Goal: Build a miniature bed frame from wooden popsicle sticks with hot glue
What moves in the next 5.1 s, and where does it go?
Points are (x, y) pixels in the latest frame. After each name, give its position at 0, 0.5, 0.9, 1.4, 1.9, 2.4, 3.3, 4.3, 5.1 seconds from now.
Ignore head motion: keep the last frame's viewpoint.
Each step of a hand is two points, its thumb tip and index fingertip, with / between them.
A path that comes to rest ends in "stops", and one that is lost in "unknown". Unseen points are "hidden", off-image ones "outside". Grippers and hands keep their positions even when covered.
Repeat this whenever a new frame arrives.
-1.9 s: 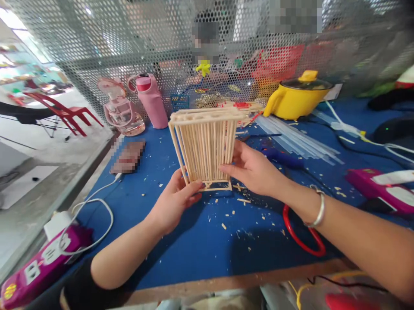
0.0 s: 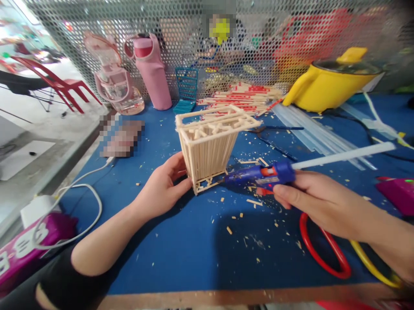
blue hot glue gun: (264, 176) (252, 175) (251, 175) (253, 175) (255, 174) (281, 173) (291, 147) (291, 156) (291, 156)
right hand: (269, 185)/(276, 203) (256, 183)/(256, 196) (256, 184)/(266, 201) (258, 184)/(262, 197) (259, 184)/(269, 200) (286, 187)/(281, 195) (294, 157)/(296, 135) (234, 196)/(234, 203) (218, 177)/(217, 182)

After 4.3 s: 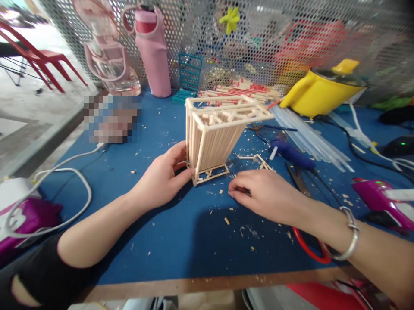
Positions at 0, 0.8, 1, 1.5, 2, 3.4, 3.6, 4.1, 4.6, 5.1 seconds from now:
tiny wooden stick piece: hidden hidden hidden hidden hidden (261, 230) (261, 230) (259, 232) (246, 209) (219, 178)
left hand: (197, 171)/(199, 143) (197, 171)/(201, 146) (197, 171)/(200, 143) (198, 171)/(201, 145) (197, 171)/(200, 144) (198, 172)/(201, 149) (198, 171)/(202, 152) (198, 171)/(201, 151) (198, 171)/(202, 147) (197, 170)/(201, 145)
right hand: (233, 189)/(233, 195) (218, 170)/(216, 175) (238, 188)/(237, 193) (225, 220)/(231, 224) (245, 193)/(233, 197) (278, 191)/(272, 182) (271, 209)/(282, 219) (268, 227)/(263, 236) (251, 204)/(248, 210) (221, 180)/(220, 186)

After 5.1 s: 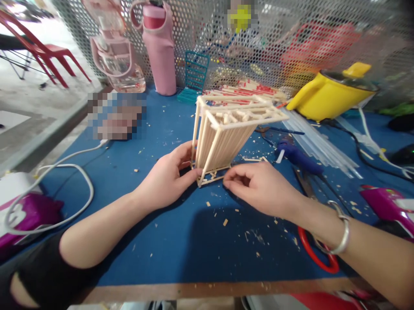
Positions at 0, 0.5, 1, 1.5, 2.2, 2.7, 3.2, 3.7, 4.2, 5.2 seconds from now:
wooden stick miniature bed frame: (226, 139) (228, 136) (227, 138) (229, 137) (227, 137) (275, 109) (289, 115) (293, 116) (287, 119) (312, 117)
left hand: (203, 171)/(208, 145) (202, 171)/(207, 146) (203, 171)/(207, 143) (202, 171)/(207, 143) (202, 170)/(207, 144) (167, 136)/(155, 111) (217, 151)/(206, 138) (233, 148)/(214, 130) (237, 150)/(212, 130) (204, 148)/(194, 134)
right hand: (226, 182)/(225, 187) (210, 199)/(214, 205) (224, 171)/(222, 175) (220, 171)/(217, 176) (241, 148)/(247, 138) (253, 148)/(260, 128) (275, 155)/(285, 131) (271, 155)/(285, 138) (266, 159)/(277, 144) (278, 156)/(291, 143)

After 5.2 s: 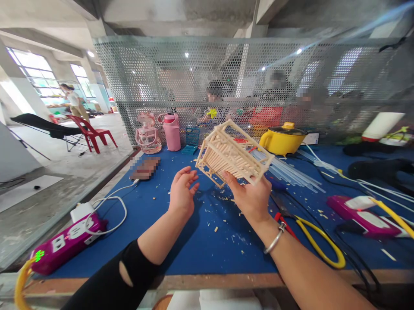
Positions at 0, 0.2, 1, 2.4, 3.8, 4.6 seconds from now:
wooden stick miniature bed frame: (233, 155) (237, 154) (232, 156) (236, 154) (228, 158) (216, 186)
left hand: (194, 174)/(190, 169) (175, 159)/(175, 161) (213, 173)/(197, 162) (203, 178)/(198, 167) (212, 175)/(197, 162) (196, 166)/(202, 163)
right hand: (226, 172)/(232, 166) (228, 171)/(235, 163) (225, 173)/(229, 165) (228, 172)/(234, 161) (223, 177)/(227, 168) (223, 172)/(219, 175)

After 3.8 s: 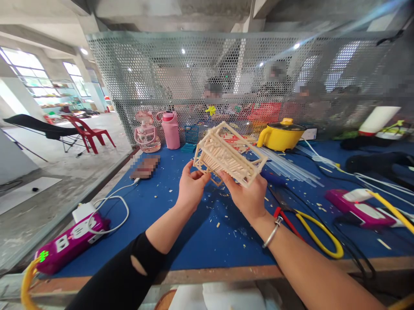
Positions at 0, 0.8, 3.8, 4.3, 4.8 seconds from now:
wooden stick miniature bed frame: (228, 155) (216, 183) (205, 177) stops
left hand: (213, 172)/(198, 160) (197, 164)/(203, 161) (107, 63)/(86, 58) unknown
right hand: (224, 174)/(228, 165) (224, 169)/(219, 173) unknown

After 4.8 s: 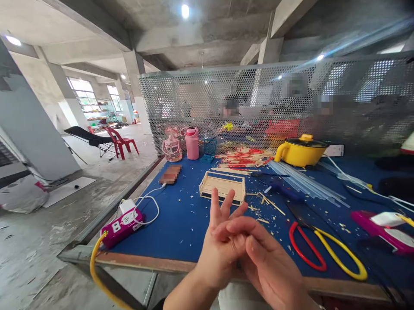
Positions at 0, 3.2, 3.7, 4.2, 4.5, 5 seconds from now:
left hand: (246, 235)/(213, 187) (174, 179)/(161, 163) (194, 158)/(191, 158) (193, 174)/(198, 179) (197, 172)/(196, 170) (239, 211)/(237, 218)

